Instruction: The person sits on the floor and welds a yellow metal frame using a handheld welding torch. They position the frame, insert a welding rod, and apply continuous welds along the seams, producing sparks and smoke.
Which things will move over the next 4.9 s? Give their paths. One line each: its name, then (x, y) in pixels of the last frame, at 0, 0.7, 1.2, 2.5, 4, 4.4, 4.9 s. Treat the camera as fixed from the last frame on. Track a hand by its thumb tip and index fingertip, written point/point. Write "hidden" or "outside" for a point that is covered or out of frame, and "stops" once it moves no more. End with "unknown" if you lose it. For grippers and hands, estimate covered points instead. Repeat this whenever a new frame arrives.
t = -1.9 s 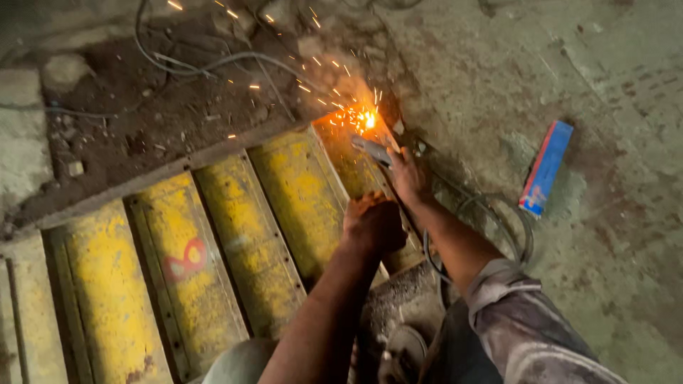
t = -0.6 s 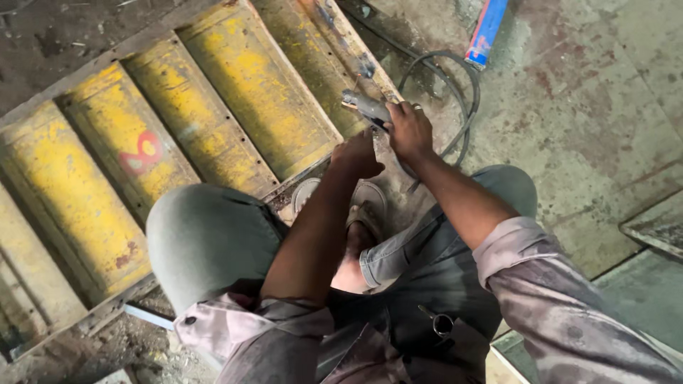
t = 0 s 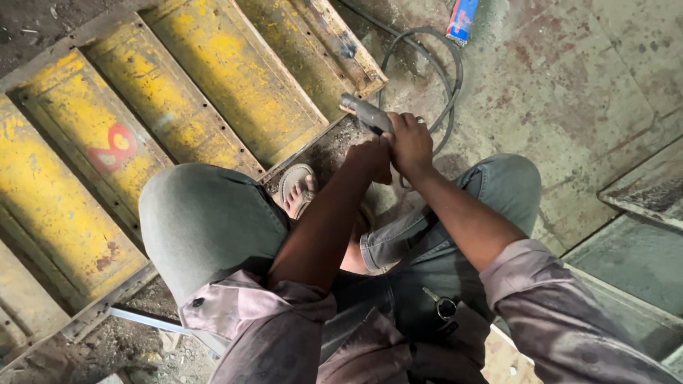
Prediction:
welding torch (black electrode holder with orange tip): (370, 115) (387, 109) (390, 114) (388, 109) (390, 103) (403, 92) (403, 98)
left hand: (385, 182)/(383, 139) (383, 174)/(379, 127) stops
right hand: (386, 135)/(391, 114) (394, 123)/(406, 104) (383, 126)/(407, 102) (380, 122)/(400, 106) (389, 110)/(396, 98) (404, 100)/(416, 95) (403, 101)/(411, 97)

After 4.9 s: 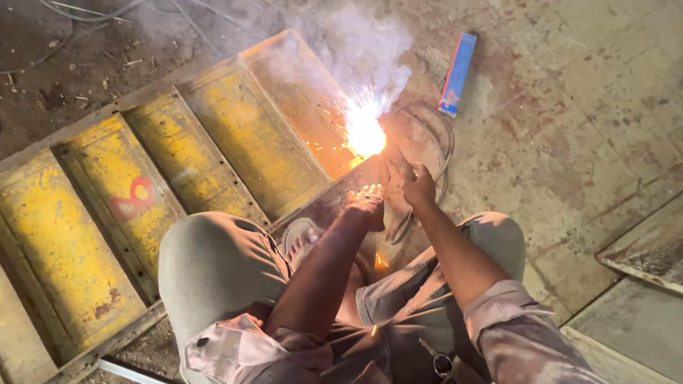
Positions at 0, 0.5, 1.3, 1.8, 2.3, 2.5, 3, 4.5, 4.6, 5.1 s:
left hand: (384, 230)/(379, 185) (382, 228)/(379, 189) (388, 215)/(385, 186) (396, 230)/(394, 191) (392, 227)/(389, 200) (388, 230)/(382, 212) (389, 227)/(388, 197) (384, 237)/(385, 189) (383, 237)/(382, 187) (382, 239)/(385, 196)
right hand: (400, 165)/(407, 162) (401, 163)/(410, 160) (404, 160)/(400, 172) (394, 163)/(407, 182) (387, 164)/(405, 179) (387, 165)/(405, 179) (387, 168)/(404, 176) (385, 158)/(397, 176) (386, 157)/(396, 177) (390, 157)/(396, 176)

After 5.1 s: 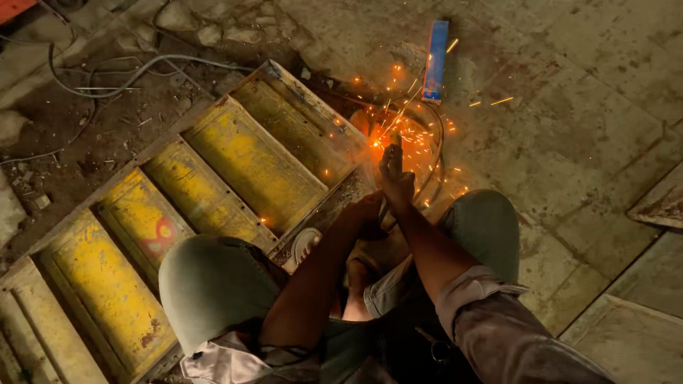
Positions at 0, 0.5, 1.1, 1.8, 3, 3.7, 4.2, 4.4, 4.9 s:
welding torch (black electrode holder with orange tip): (393, 160) (394, 161) (404, 149) (275, 157) (269, 177) (263, 178) (266, 183) (263, 178) (260, 184)
left hand: (387, 237)/(384, 195) (391, 236)/(381, 191) (404, 231)/(401, 188) (314, 214)/(287, 191) (313, 230)/(283, 203) (297, 232)/(261, 215) stops
right hand: (378, 156)/(391, 173) (389, 172)/(383, 150) (392, 146)/(411, 163) (259, 158)/(292, 174) (256, 170)/(276, 191) (254, 183)/(269, 177) (260, 187)/(273, 180) stops

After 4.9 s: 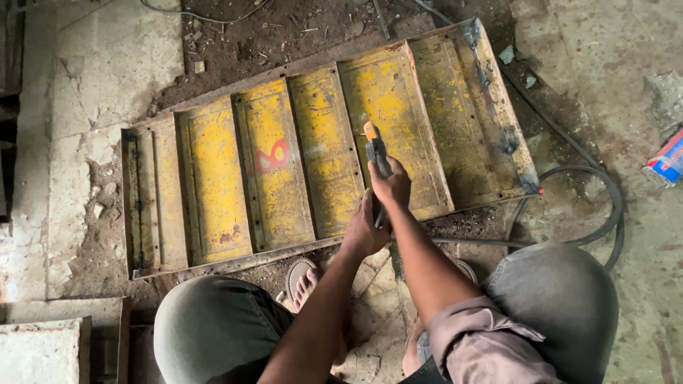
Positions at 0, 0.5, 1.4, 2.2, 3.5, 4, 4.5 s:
left hand: (389, 225)/(364, 189) (395, 235)/(368, 194) (388, 230)/(365, 190) (379, 216)/(362, 174) (386, 208)/(371, 177) stops

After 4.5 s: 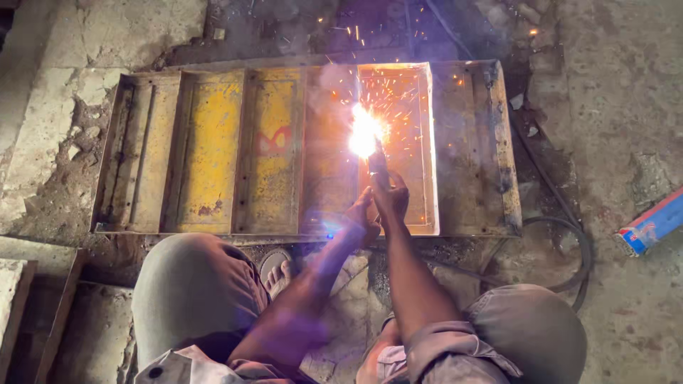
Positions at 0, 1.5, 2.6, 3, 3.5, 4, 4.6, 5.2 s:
welding torch (black electrode holder with orange tip): (378, 166) (387, 167) (383, 169) (383, 170) (382, 170) (382, 168) (350, 159) (370, 173)
left hand: (372, 222)/(367, 185) (375, 225)/(368, 190) (376, 229)/(371, 192) (375, 230)/(369, 191) (373, 230)/(366, 192) (379, 225)/(371, 188) (361, 157)/(371, 179) (396, 190)/(394, 190)
right hand: (375, 175)/(386, 171) (386, 170)/(394, 173) (387, 173)/(390, 175) (389, 170)/(393, 174) (384, 169)/(388, 171) (382, 168)/(387, 171) (364, 176)/(365, 171) (485, 171)/(461, 167)

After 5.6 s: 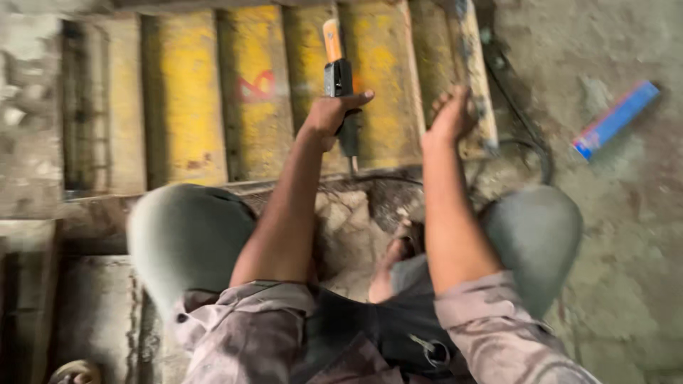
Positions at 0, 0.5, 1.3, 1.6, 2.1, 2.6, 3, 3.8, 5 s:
welding torch (black electrode holder with orange tip): (339, 83) (481, 135) (542, 177) (546, 167) (539, 167) (523, 185) (527, 93) (340, 93) (408, 63)
thin grey welding rod: hidden hidden hidden hidden (554, 180) (525, 205) (539, 38) (299, 39) (370, 31)
left hand: (370, 93)/(358, 100) (485, 157)/(470, 161) (553, 194)/(530, 190) (560, 182)/(532, 178) (552, 179)/(523, 177) (524, 196)/(510, 202) (525, 108)/(524, 120) (348, 112)/(313, 69) (287, 75)/(311, 47)
right hand: (468, 75)/(454, 88) (646, 101)/(638, 106) (571, 182)/(569, 180) (573, 173)/(569, 170) (542, 173)/(549, 188) (466, 246)/(458, 249) (498, 171)/(498, 170) (322, 82)/(321, 90) (407, 84)/(387, 70)

